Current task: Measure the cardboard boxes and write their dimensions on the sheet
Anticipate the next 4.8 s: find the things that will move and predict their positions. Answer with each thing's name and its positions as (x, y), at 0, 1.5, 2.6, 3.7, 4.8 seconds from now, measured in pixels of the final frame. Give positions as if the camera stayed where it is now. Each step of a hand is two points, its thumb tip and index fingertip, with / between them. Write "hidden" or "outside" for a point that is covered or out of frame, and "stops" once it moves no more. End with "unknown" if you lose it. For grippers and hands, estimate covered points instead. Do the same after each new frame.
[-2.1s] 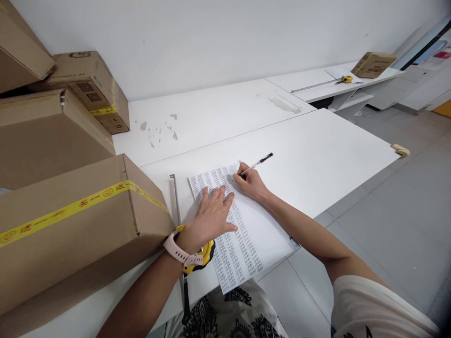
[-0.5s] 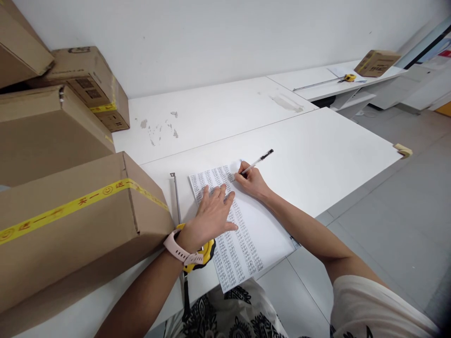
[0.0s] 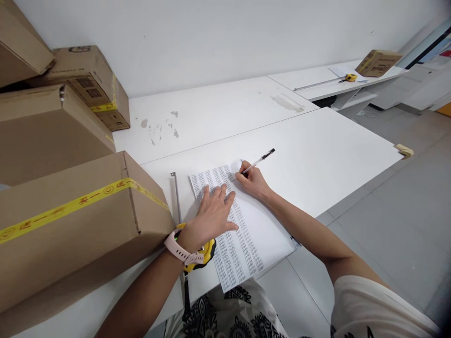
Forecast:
black and clear pen: (257, 162) (225, 193) stops
yellow and black tape measure: (201, 253) (198, 239) hidden outside hidden
left hand: (236, 225)/(233, 193) (215, 242)/(204, 216) unknown
right hand: (236, 175)/(242, 176) (241, 170)/(230, 161) (179, 257)/(178, 218) (207, 255)/(202, 220) (146, 270)/(124, 255)

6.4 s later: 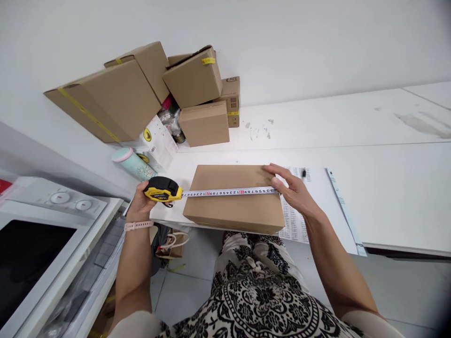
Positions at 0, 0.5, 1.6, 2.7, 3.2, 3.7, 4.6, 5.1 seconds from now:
yellow and black tape measure: (163, 191) (170, 240) (224, 253) (226, 250) (193, 223) (176, 199) (240, 259) (262, 288)
long cardboard box with yellow tape: (235, 197) (230, 189) (244, 177) (244, 177) (244, 177) (243, 181) (236, 180) (236, 180)
left hand: (147, 178)/(159, 184) (148, 255)/(174, 210) (223, 262)/(231, 226) (223, 260)/(231, 227) (192, 236)/(191, 206) (162, 202)/(175, 185) (238, 264)/(238, 227) outside/(264, 247)
right hand: (273, 180)/(267, 170) (242, 215)/(238, 199) (258, 148)/(250, 145) (254, 150)/(248, 149) (313, 162)/(300, 154) (292, 196)/(289, 177) (257, 140)/(249, 134) unknown

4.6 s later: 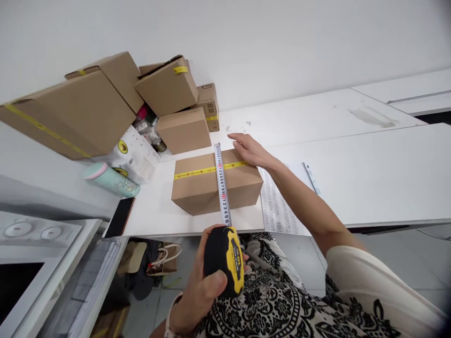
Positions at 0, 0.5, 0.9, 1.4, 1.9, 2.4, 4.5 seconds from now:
yellow and black tape measure: (225, 261) (244, 285) (255, 288) (256, 289) (244, 249) (236, 227) (187, 163)
left hand: (221, 267)/(223, 229) (252, 335)/(247, 245) outside/(252, 250) outside/(255, 251) (248, 279)/(243, 219) (235, 242)/(231, 197) (201, 165)/(185, 150)

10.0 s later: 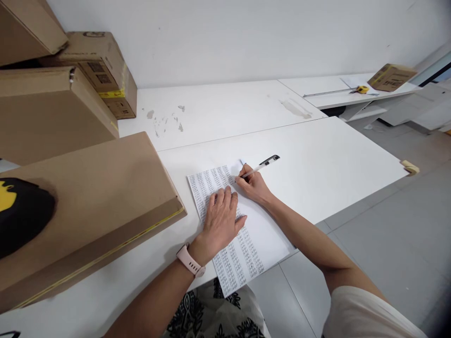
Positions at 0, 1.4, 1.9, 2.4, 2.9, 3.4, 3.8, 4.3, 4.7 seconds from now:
black and clear pen: (258, 167) (258, 167) (258, 167) (258, 167) (258, 166) (258, 166) (246, 187) (227, 197) (227, 197)
left hand: (244, 214)/(235, 194) (244, 214)/(236, 194) (244, 214)/(235, 194) (244, 214)/(236, 194) (244, 214)/(235, 194) (245, 214)/(237, 194) (244, 214)/(237, 195) (224, 203)/(232, 196) (186, 248)/(187, 251)
right hand: (235, 179)/(242, 180) (236, 179)/(242, 179) (236, 179)/(242, 179) (237, 179)/(242, 180) (237, 178)/(242, 179) (237, 178)/(243, 179) (238, 175)/(230, 174) (242, 178)/(227, 165) (240, 179)/(231, 179)

